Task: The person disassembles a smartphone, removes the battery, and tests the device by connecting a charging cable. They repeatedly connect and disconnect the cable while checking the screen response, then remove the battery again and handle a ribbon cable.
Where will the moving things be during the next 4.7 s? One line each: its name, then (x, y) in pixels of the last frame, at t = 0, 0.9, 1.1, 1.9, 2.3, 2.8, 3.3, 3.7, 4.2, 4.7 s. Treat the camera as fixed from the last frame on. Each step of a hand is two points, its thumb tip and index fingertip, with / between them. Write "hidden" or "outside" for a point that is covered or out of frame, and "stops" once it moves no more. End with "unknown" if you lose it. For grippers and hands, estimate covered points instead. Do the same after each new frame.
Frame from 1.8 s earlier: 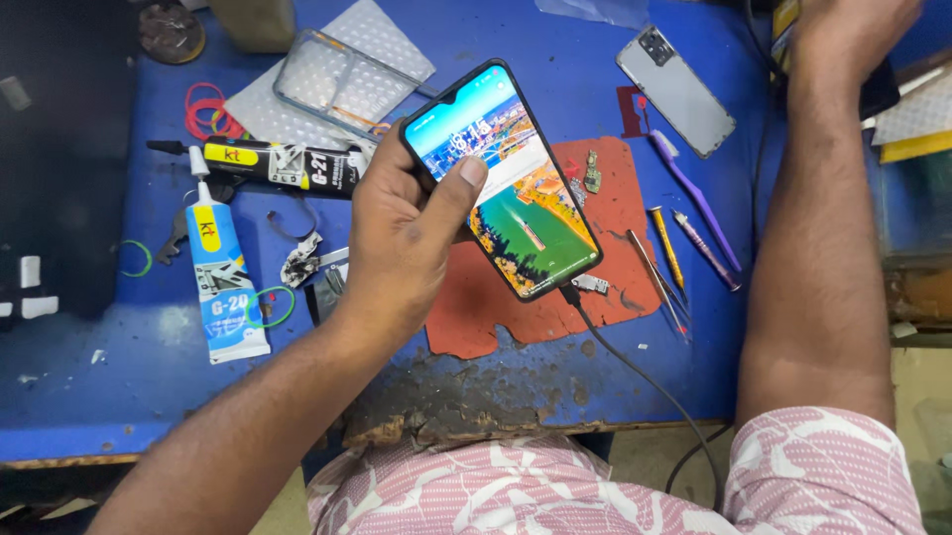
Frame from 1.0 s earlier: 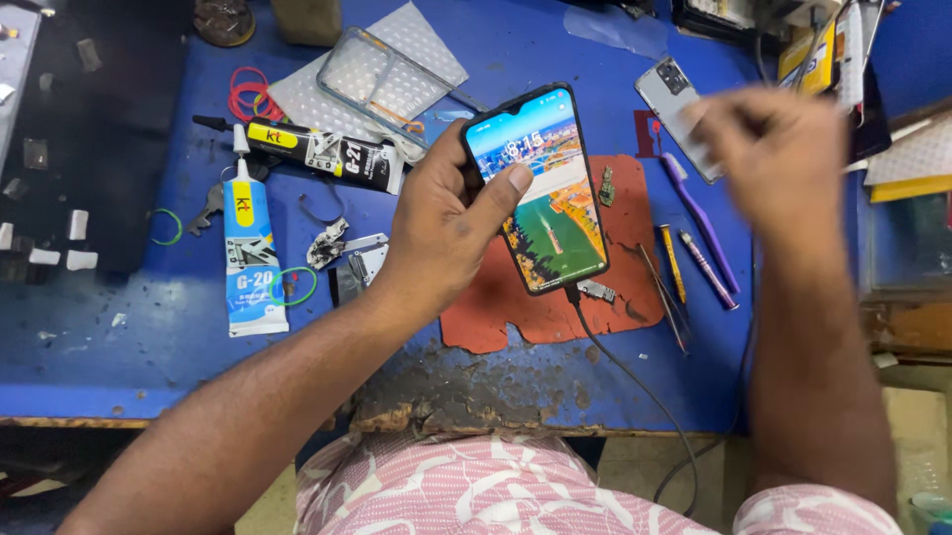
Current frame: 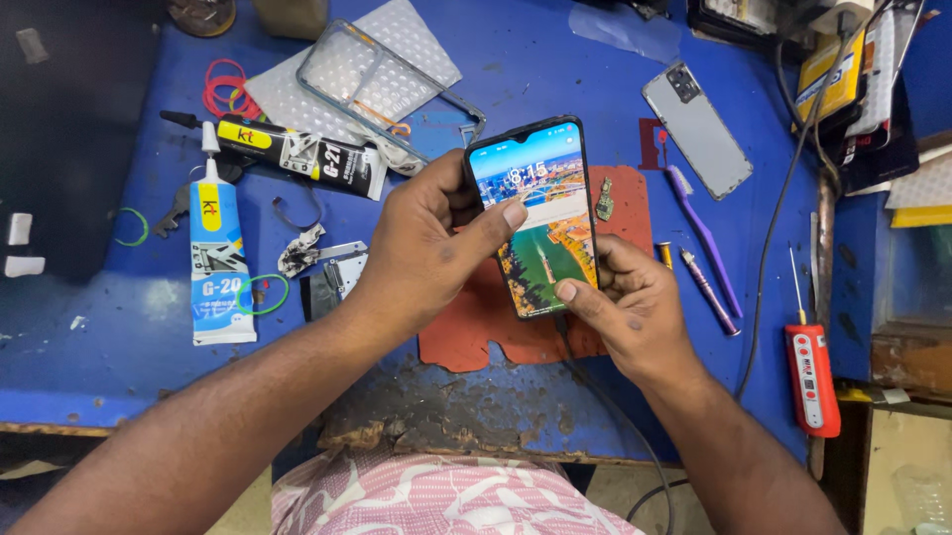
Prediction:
vivo smartphone without back cover: (534, 217) (533, 220) (531, 215) (535, 274) (541, 288) (530, 273) (525, 268) (522, 229) (486, 204) (495, 226)
black charging cable: (628, 421) (619, 417) (622, 420) (680, 471) (687, 469) (675, 452) (656, 433) (634, 450) (638, 418) (587, 430)
left hand: (518, 212)/(519, 175) (516, 214)/(510, 198) (516, 210)/(512, 189) (513, 262)/(526, 224) (512, 268)/(522, 244) (495, 264)/(485, 231) (508, 279)/(491, 225) (560, 297)/(568, 241) (524, 263)/(531, 186) (517, 252)/(532, 223)
right hand: (565, 286)/(559, 250) (564, 289)/(554, 256) (573, 285)/(550, 245) (548, 335)/(585, 276) (563, 348)/(589, 284) (593, 311)/(566, 278) (596, 299)/(560, 272) (542, 306)/(603, 242) (610, 271)/(629, 261) (572, 288)/(594, 280)

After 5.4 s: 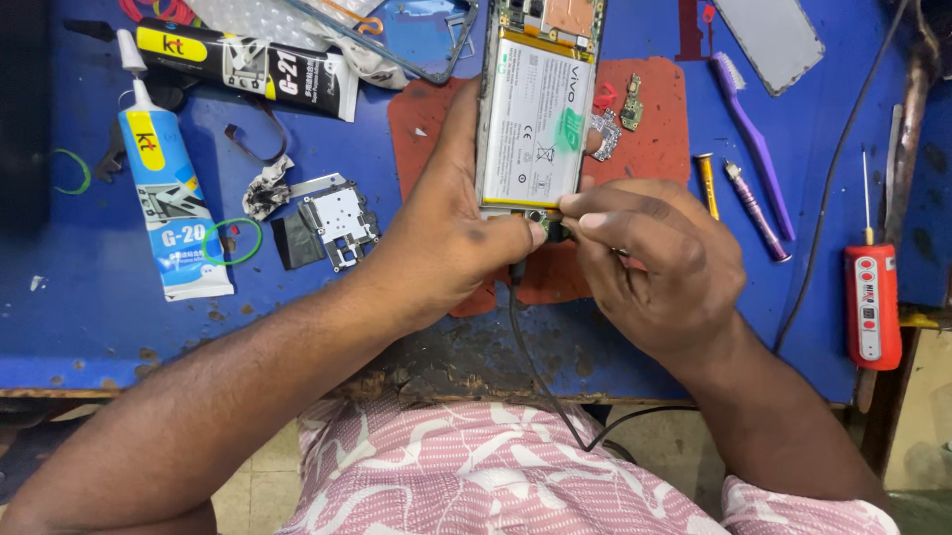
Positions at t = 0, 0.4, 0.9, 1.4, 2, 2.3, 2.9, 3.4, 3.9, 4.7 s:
vivo smartphone without back cover: (538, 107) (534, 120) (531, 125) (539, 127) (542, 125) (537, 126) (528, 131) (524, 131) (526, 136) (517, 129)
left hand: (533, 231)/(518, 73) (537, 235)/(531, 94) (526, 238)/(529, 98) (536, 240)/(530, 100) (547, 242)/(532, 99) (544, 231)/(528, 109) (543, 219)/(519, 125) (534, 215)/(519, 124) (523, 218)/(512, 127) (515, 214)/(509, 116)
right hand: (574, 212)/(610, 211) (555, 229)/(600, 248) (566, 220)/(618, 212) (568, 225)/(634, 224) (579, 213)/(640, 184) (581, 217)/(631, 184) (588, 213)/(590, 195) (577, 218)/(576, 204) (579, 215)/(575, 207) (582, 231)/(572, 207)

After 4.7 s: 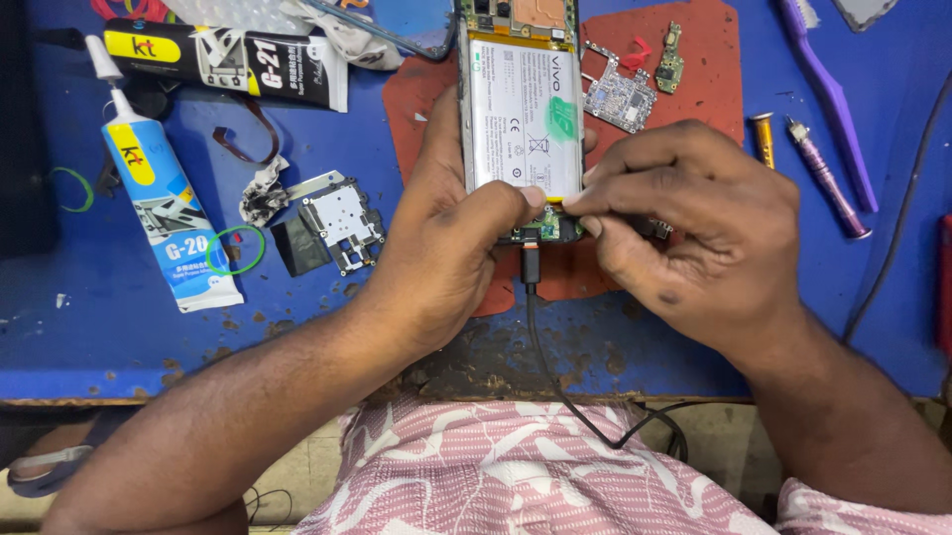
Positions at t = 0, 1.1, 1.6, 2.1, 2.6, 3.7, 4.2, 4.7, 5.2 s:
vivo smartphone without back cover: (522, 98) (513, 87) (506, 70) (497, 48) (516, 25) (551, 91) (542, 99) (639, 38) (691, 19)
black charging cable: (549, 377) (554, 380) (570, 378) (622, 390) (599, 378) (688, 394) (698, 398) (733, 390) (724, 395)
left hand: (522, 199)/(516, 81) (522, 201)/(507, 74) (494, 153)/(513, 52) (541, 167)/outside (610, 195)/(472, 22) (533, 188)/outside (525, 193)/outside (538, 183)/outside (539, 176)/outside
right hand: (600, 218)/(588, 191) (546, 238)/(566, 203) (561, 217)/(581, 186) (649, 172)/(607, 149) (622, 226)/(619, 159) (626, 229)/(704, 156) (610, 243)/(704, 157) (757, 223)/(669, 122) (817, 192)/(656, 105)

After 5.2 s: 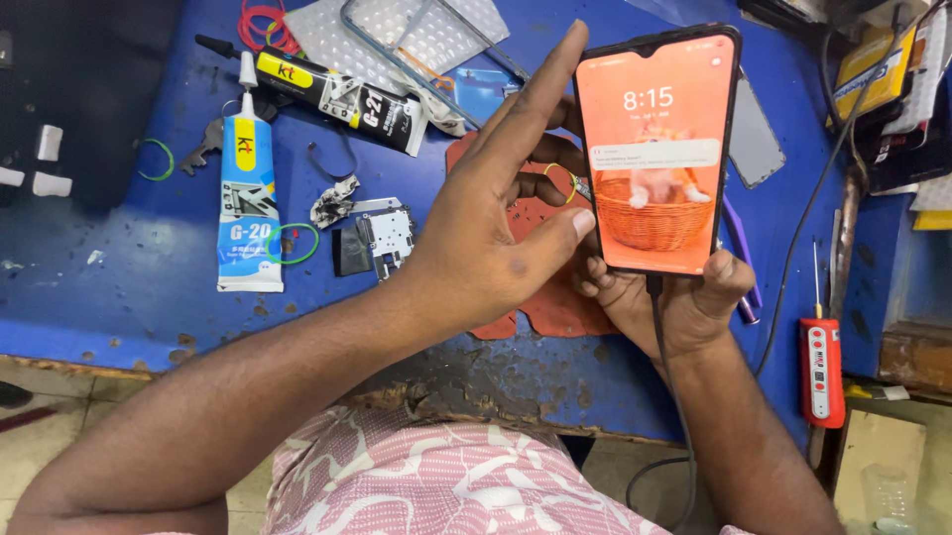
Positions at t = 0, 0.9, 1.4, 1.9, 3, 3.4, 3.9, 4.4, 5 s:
vivo smartphone without back cover: (656, 153) (560, 166) (551, 191) (554, 205) (548, 197) (555, 209) (557, 219) (558, 190) (598, 162)
black charging cable: (678, 409) (678, 404) (663, 400) (659, 395) (662, 397) (665, 397) (654, 394) (663, 396) (664, 411)
left hand: (577, 221)/(561, 38) (567, 248)/(582, 98) (606, 302)/(607, 143) (624, 313)/(567, 84) (615, 310)/(591, 119) (633, 322)/(566, 86) (622, 341)/(557, 93) (589, 297)/(520, 62) (571, 221)/(534, 64)
right hand: (732, 259)/(626, 203) (665, 244)/(665, 217) (625, 268)/(633, 231) (621, 268)/(630, 237) (626, 273)/(627, 239) (621, 276)/(625, 241) (614, 278)/(615, 239) (630, 269)/(641, 201) (664, 233)/(620, 188)

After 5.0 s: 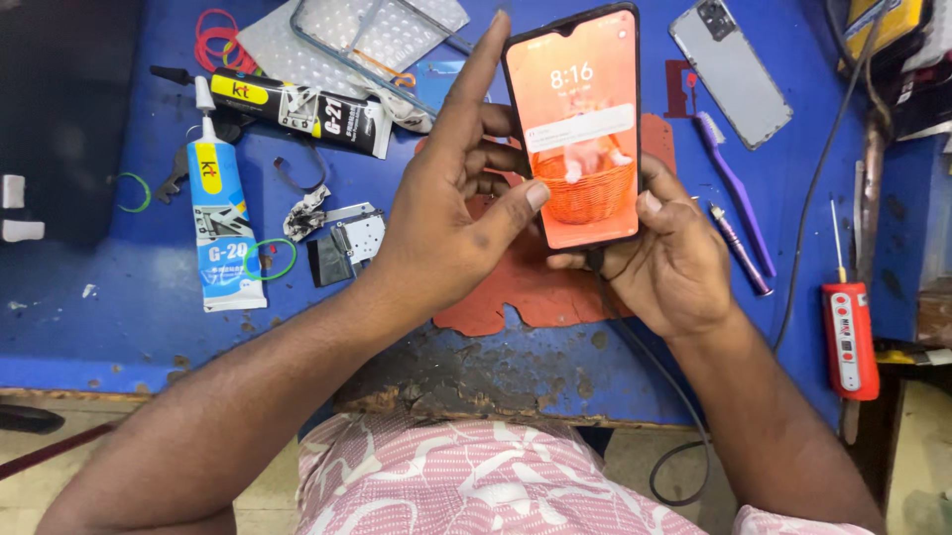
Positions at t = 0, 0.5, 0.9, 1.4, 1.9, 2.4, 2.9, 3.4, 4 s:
vivo smartphone without back cover: (579, 131) (582, 130) (550, 133) (530, 110) (533, 119) (574, 228) (586, 233) (600, 235) (591, 243)
black charging cable: (669, 379) (673, 378) (670, 374) (658, 360) (683, 429) (579, 429) (595, 438) (604, 440) (593, 432)
left hand: (548, 192)/(487, 34) (535, 197)/(490, 29) (557, 204)/(564, 186) (536, 180)/(543, 161) (558, 208)/(498, 73) (578, 273)/(594, 247) (586, 281)/(606, 258) (592, 291)/(603, 268) (587, 294)/(610, 272)
right hand: (653, 196)/(605, 155) (656, 192)/(607, 155) (637, 199)/(588, 149) (586, 227)/(575, 179) (567, 236)/(584, 200) (618, 222)/(632, 208) (631, 228)/(635, 209) (639, 225)/(650, 212) (639, 235)/(657, 209)

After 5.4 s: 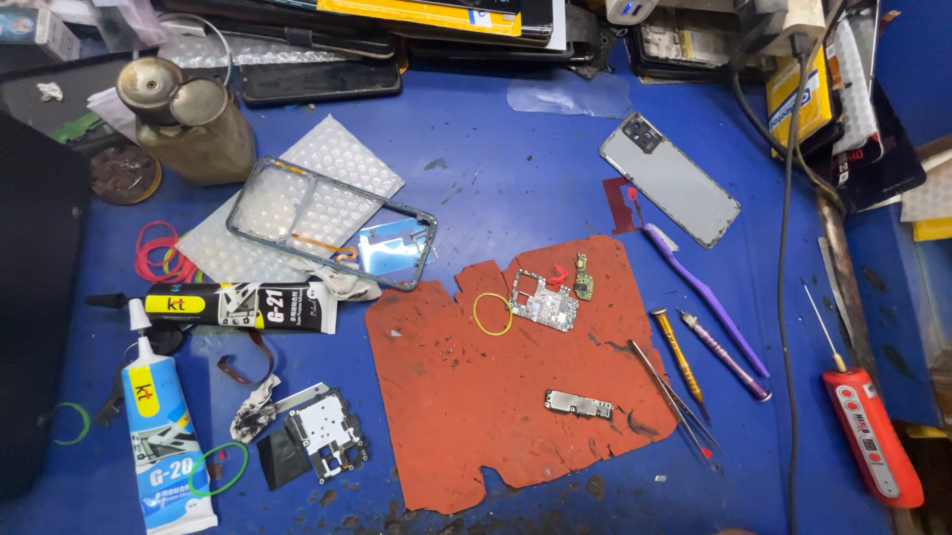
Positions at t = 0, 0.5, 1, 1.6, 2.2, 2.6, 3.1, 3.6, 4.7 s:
vivo smartphone without back cover: hidden hidden (531, 455) (516, 453) (508, 455) (501, 451) (489, 437) (455, 388) (496, 373)
left hand: (551, 526)/(580, 485) (549, 518)/(576, 484) (541, 520)/(555, 497) (530, 507)/(553, 466) (525, 502)/(539, 467) (519, 493)/(534, 451) (505, 485)/(530, 437) (494, 459)/(440, 335) (395, 367)/(438, 386)
right hand: (634, 494)/(646, 451) (622, 483)/(640, 437) (561, 474)/(576, 451) (554, 452)/(557, 434) (551, 454)/(535, 420) (540, 449)/(519, 416) (559, 422)/(532, 400) (491, 504)/(489, 384) (595, 387)/(517, 358)

